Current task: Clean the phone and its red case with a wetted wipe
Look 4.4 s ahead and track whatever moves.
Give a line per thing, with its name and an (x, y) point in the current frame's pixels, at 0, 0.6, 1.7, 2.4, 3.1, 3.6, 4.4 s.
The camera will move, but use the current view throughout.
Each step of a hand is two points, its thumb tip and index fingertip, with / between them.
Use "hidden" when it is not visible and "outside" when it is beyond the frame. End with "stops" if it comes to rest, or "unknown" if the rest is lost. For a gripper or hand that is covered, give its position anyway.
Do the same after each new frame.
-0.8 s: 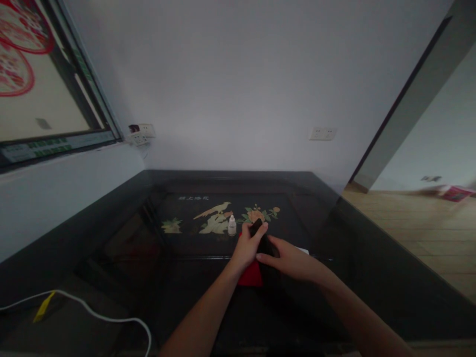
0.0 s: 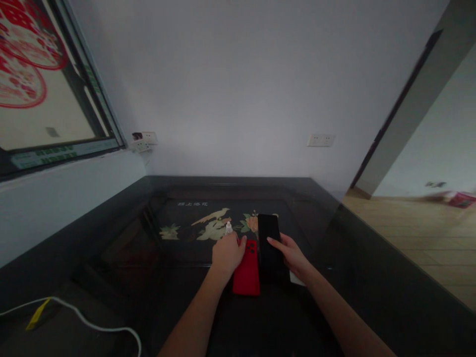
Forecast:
black smartphone: (271, 246) (267, 244) (266, 248) (267, 249) (269, 249) (260, 240) (260, 259)
red phone case: (247, 267) (251, 266) (254, 249) (255, 252) (254, 252) (255, 243) (254, 260)
left hand: (245, 237)/(239, 245) (243, 248)/(241, 251) (255, 234)/(255, 238) (259, 239)/(260, 244) (262, 239)/(262, 244) (250, 233)/(253, 237) (249, 226)/(252, 229)
right hand: (268, 238)/(264, 235) (265, 242)/(262, 240) (267, 237)/(262, 245) (267, 237)/(266, 245) (274, 232)/(272, 239) (268, 238)/(263, 240) (274, 271)/(258, 260)

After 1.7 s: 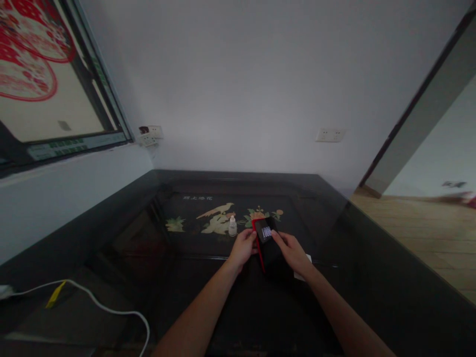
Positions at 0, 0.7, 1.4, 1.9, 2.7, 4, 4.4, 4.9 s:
black smartphone: (270, 244) (271, 244) (273, 245) (263, 235) (263, 254) (269, 223) (271, 225) (276, 229)
red phone case: (258, 244) (260, 247) (260, 247) (261, 238) (263, 254) (270, 224) (271, 226) (276, 230)
left hand: (259, 230)/(259, 234) (263, 234)/(264, 240) (266, 234)/(266, 239) (254, 228)/(257, 232) (254, 222)/(256, 225) (268, 234)/(268, 233) (271, 236)/(269, 237) (272, 241)/(270, 242)
right hand: (271, 232)/(266, 240) (271, 232)/(270, 241) (279, 228)/(276, 235) (272, 233)/(267, 236) (277, 266)/(262, 254) (274, 241)/(266, 235) (277, 238)/(269, 231) (277, 231)/(273, 227)

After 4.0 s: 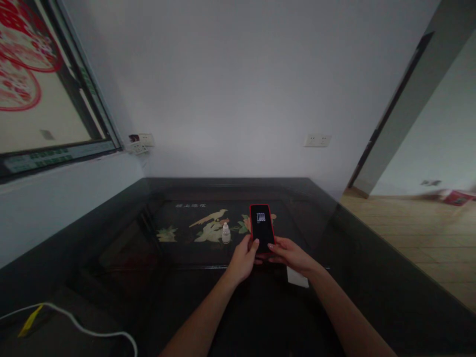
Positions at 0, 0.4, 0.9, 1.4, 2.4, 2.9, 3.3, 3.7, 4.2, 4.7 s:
black smartphone: (262, 228) (263, 230) (268, 234) (269, 236) (262, 263) (263, 267) (264, 273) stops
red phone case: (262, 229) (263, 231) (268, 235) (268, 237) (262, 264) (263, 268) (264, 274) stops
left hand: (261, 240)/(261, 238) (264, 241)/(262, 242) (265, 246)/(263, 247) (268, 254)/(266, 247) (250, 239)/(252, 241) (249, 237)/(251, 245) (252, 243)/(251, 243) (251, 246)/(251, 245) stops
right hand: (267, 246)/(260, 241) (270, 243)/(262, 236) (270, 236)/(266, 232) (270, 236)/(266, 232) (263, 243)/(262, 235) (266, 240)/(263, 239) (265, 243)/(263, 242) (266, 244)/(263, 242) (270, 249)/(263, 243) (271, 249)/(264, 242)

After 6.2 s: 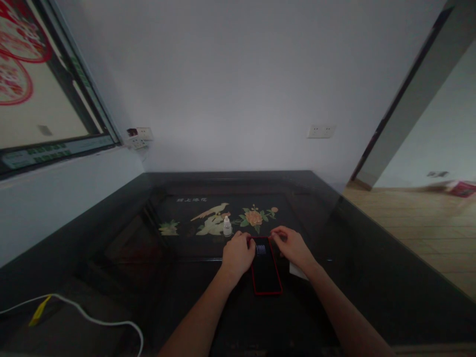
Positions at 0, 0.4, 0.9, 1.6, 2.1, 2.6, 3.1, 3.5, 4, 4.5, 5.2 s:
small clear spray bottle: (228, 228) (228, 228) (228, 228) (228, 228) (228, 228) (228, 228) (228, 228) (228, 228) (228, 228) (228, 229) (252, 251)
white spray nozzle with tube: (227, 218) (227, 218) (227, 218) (227, 218) (227, 218) (227, 218) (227, 218) (227, 218) (227, 218) (226, 219) (263, 242)
left hand: (252, 240)/(253, 240) (250, 237)/(249, 239) (269, 250)/(251, 238) (277, 254)/(254, 238) (276, 254)/(254, 236) (275, 255)/(252, 237) (276, 255)/(254, 236) (266, 246)/(254, 242) (231, 226)/(219, 217) (231, 231)/(229, 226) (259, 257)/(256, 249)
right hand: (274, 234)/(272, 235) (282, 220)/(278, 228) (279, 223)/(275, 230) (277, 224)/(273, 231) (275, 225)/(272, 232) (275, 226)/(272, 233) (275, 226)/(271, 234) (274, 227)/(271, 235) (273, 228)/(271, 236) (277, 226)/(281, 246) (261, 243)/(261, 244)

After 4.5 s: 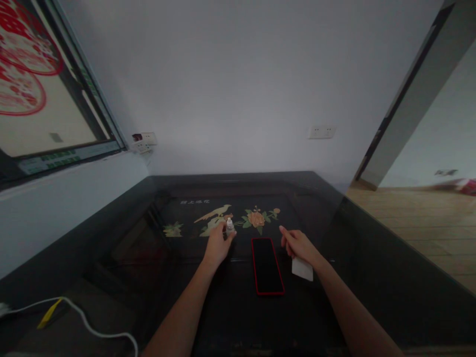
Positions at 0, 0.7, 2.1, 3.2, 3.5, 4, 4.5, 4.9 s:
small clear spray bottle: (231, 230) (254, 252) (254, 251) (255, 252) (254, 252) (252, 249) (236, 232) (234, 234)
white spray nozzle with tube: (229, 220) (265, 243) (266, 242) (268, 241) (268, 241) (273, 232) (288, 221) (293, 222)
left hand: (234, 232)/(231, 227) (262, 257)/(258, 249) (263, 254)/(258, 254) (263, 257)/(257, 255) (263, 256)/(257, 254) (260, 252)/(255, 251) (241, 232)/(235, 234) (239, 235)/(232, 235)
right hand: (279, 227)/(283, 247) (263, 244)/(264, 245) (263, 245)/(261, 244) (264, 243)/(263, 241) (262, 244)/(262, 246) (270, 232)/(266, 232) (286, 219)/(280, 221) (293, 217)/(287, 226)

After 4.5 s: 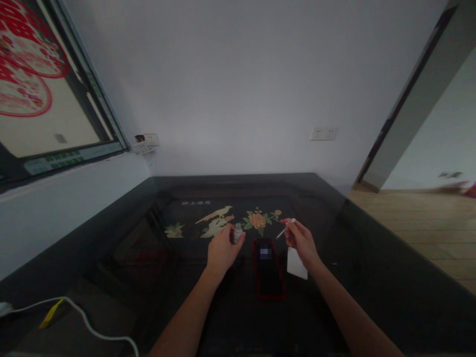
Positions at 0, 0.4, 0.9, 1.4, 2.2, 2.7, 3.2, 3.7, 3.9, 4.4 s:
small clear spray bottle: (237, 234) (235, 236) (235, 236) (235, 236) (249, 243) (251, 244) (254, 248) stops
white spray nozzle with tube: (290, 223) (294, 225) (290, 235) (289, 235) (283, 228) (279, 231) (270, 243) (269, 250) (269, 246) (269, 243)
left hand: (242, 234)/(236, 236) (240, 236)/(233, 236) (240, 238)/(234, 236) (239, 238)/(234, 236) (257, 246)/(253, 242) (259, 250)/(255, 243) (261, 255)/(257, 246) stops
right hand: (287, 221)/(282, 223) (295, 219)/(288, 228) (286, 226)/(283, 239) (285, 228)/(280, 239) (284, 224)/(278, 227) (277, 230)/(273, 230) (267, 246)/(266, 242) (267, 241)/(273, 253) (267, 243)/(268, 245) (268, 248)/(265, 242)

